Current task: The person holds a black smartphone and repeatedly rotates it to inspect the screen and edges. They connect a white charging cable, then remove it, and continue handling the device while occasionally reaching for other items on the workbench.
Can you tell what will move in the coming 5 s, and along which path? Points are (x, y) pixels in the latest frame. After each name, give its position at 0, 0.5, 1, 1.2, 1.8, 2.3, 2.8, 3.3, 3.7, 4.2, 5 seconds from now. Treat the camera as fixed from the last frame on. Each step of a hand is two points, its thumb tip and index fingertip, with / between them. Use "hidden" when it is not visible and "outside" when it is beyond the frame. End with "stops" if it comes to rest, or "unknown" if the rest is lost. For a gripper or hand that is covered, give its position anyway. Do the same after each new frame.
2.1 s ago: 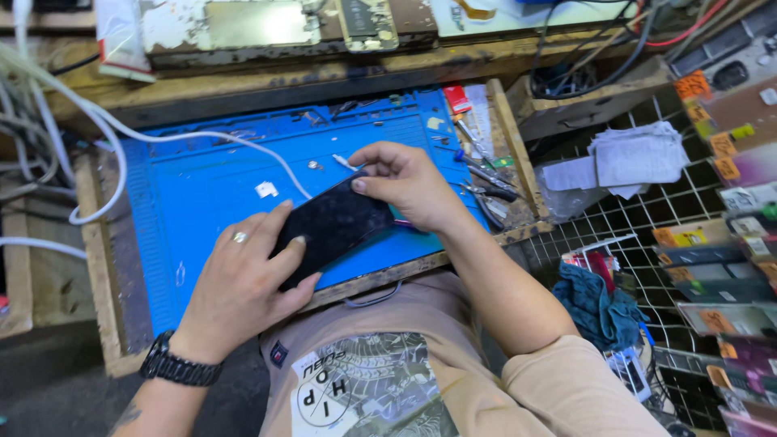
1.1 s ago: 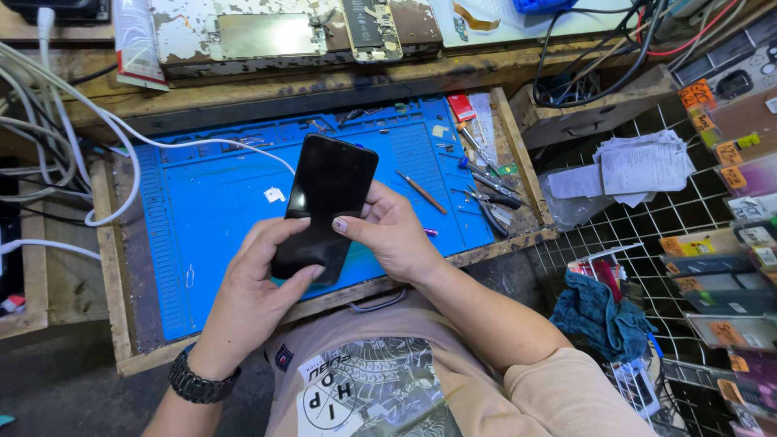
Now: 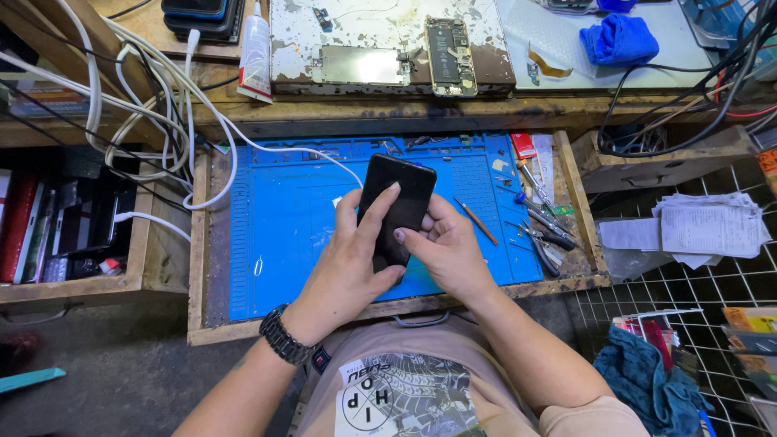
black smartphone: (393, 212) (388, 204) (367, 202) (369, 201) (375, 200) (371, 206) (391, 187) (426, 125) (418, 128) (416, 127) (425, 92)
left hand: (399, 274)/(391, 187) (398, 258)/(383, 168) (382, 248)/(355, 163) (384, 247)/(352, 163) (396, 252)/(359, 161) (396, 253)/(355, 160) (418, 234)/(377, 140) (440, 183)/(422, 78) (433, 178)/(418, 86) (430, 173)/(415, 86) (433, 141)/(429, 57)
right hand: (401, 234)/(401, 193) (399, 223)/(399, 182) (377, 231)/(384, 177) (378, 240)/(386, 183) (392, 264)/(402, 186) (388, 272)/(394, 192) (395, 269)/(412, 181) (635, 20)/(630, 13) outside outside outside

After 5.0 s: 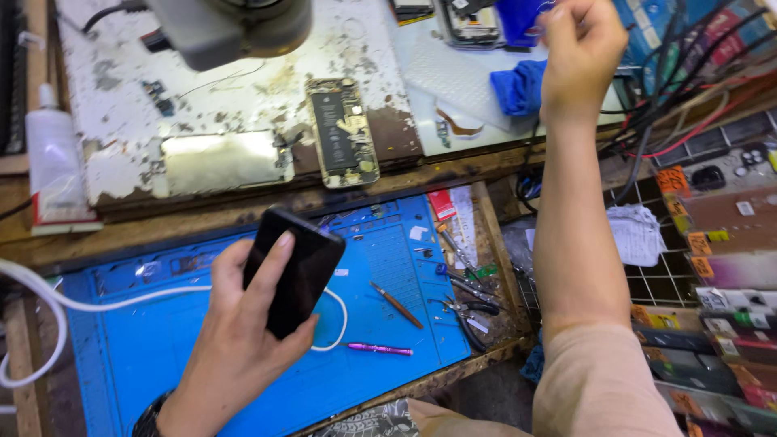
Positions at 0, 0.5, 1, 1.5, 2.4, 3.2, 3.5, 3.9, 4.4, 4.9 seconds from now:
black smartphone: (289, 272) (286, 270) (281, 267) (281, 268) (303, 334) (304, 332) (300, 322) (286, 316) (274, 310) (261, 259)
left hand: (313, 321)/(284, 238) (295, 318)/(286, 237) (284, 316)/(279, 236) (289, 316)/(279, 235) (309, 395)/(309, 270) (310, 376)/(301, 316) (303, 372)/(277, 350) (294, 353)/(268, 347) (281, 342)/(255, 342) (288, 319)/(239, 322)
right hand: (553, 20)/(551, 33) (343, 272)/(348, 271) (334, 253)/(341, 254) (323, 267)/(337, 251) (331, 274)/(333, 240) (551, 10)/(549, 11) outside outside (565, 0)/(561, 9) (351, 269)/(349, 271)

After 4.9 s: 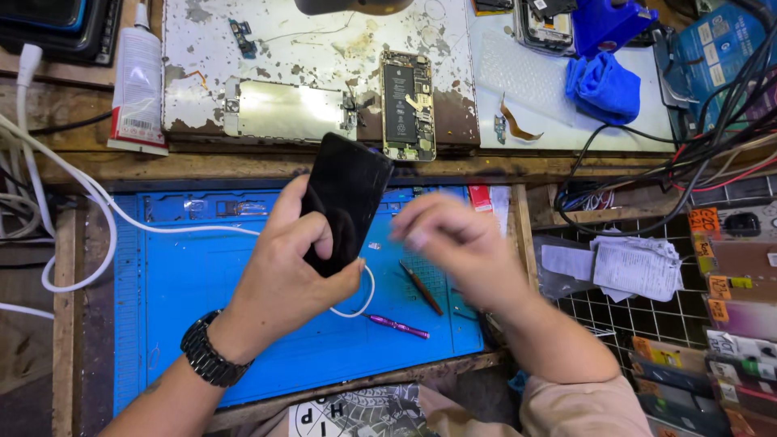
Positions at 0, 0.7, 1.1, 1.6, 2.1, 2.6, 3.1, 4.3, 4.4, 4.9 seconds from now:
black smartphone: (344, 204) (331, 216) (321, 217) (327, 260) (340, 269) (343, 236) (346, 237) (325, 210) (326, 209) (330, 197)
left hand: (358, 267)/(314, 259) (341, 264)/(313, 254) (335, 273)/(304, 264) (344, 302)/(306, 286) (339, 297)/(333, 285) (381, 298)/(346, 261) (341, 259)/(333, 226) (316, 227)/(305, 176) (315, 225)/(304, 175) (319, 217)/(305, 170)
right hand: (425, 231)/(421, 233) (345, 253)/(358, 256) (335, 264)/(342, 249) (354, 269)/(347, 240) (353, 276)/(363, 245) (369, 261)/(364, 251) (370, 267)/(369, 240) outside (680, 3)/(674, 11) (609, 69)/(606, 87)

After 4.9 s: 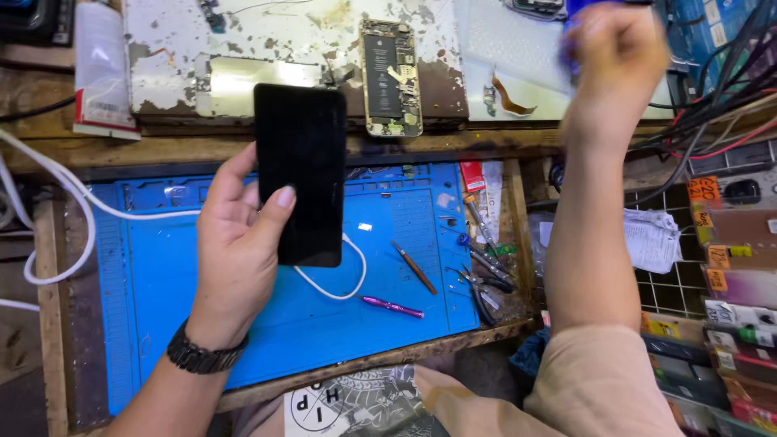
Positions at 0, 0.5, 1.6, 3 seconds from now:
black smartphone: (301, 174) (305, 188) (334, 198) (328, 206)
left hand: (290, 195)/(273, 146) (292, 209)/(271, 156) (315, 198)/(326, 164) (310, 221)/(308, 180)
right hand: (595, 25)/(593, 45) (340, 268)/(349, 270) (363, 266)/(361, 271) (375, 292)/(366, 277)

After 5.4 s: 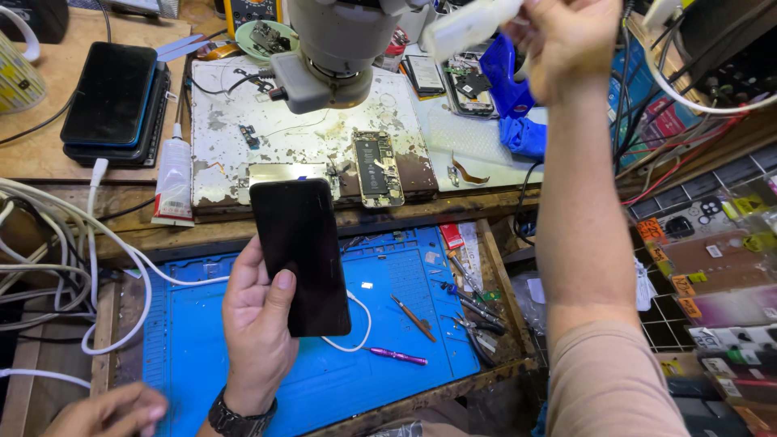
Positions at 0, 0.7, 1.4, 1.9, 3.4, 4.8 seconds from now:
black smartphone: (301, 257) (389, 307) (390, 314) (356, 278) (320, 241) (344, 292)
small translucent plastic bottle with needle tip: (467, 27) (327, 176) (217, 221) hidden hidden hidden
left hand: (289, 272)/(273, 228) (371, 308)/(377, 272) (376, 313)/(381, 278) (340, 284)/(335, 246) (306, 253)/(301, 226) (269, 300)/(304, 265)
right hand: outside (379, 133)/(376, 123) (297, 189)/(277, 160) (489, 114)/(487, 100) (350, 306)/(343, 282) (395, 255)/(380, 232)

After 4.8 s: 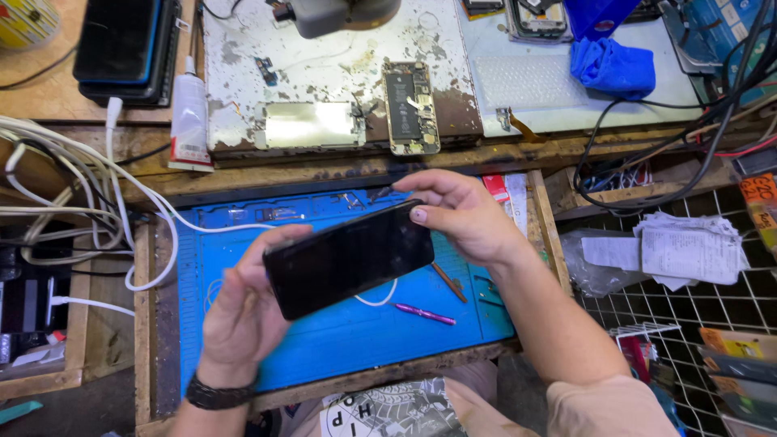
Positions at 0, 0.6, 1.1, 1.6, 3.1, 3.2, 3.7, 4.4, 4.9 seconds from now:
black smartphone: (350, 259) (372, 273) (376, 274) (371, 274) (357, 249) (351, 249) (329, 259) (324, 226) (301, 228)
left hand: (254, 269)/(304, 226) (364, 268)/(365, 259) (364, 257)/(356, 248) (347, 258)/(341, 245) (379, 283)/(355, 230) (374, 285)/(349, 229) (330, 273)/(333, 218) (291, 211)/(342, 173) (272, 212)/(315, 176)
right hand: (414, 216)/(398, 189) (391, 239)/(373, 222) (379, 256)/(366, 241) (398, 250)/(392, 236) (389, 260)/(368, 221) (392, 264)/(372, 226) (453, 189)/(442, 167) (475, 176)/(467, 151) (723, 211)/(702, 176)

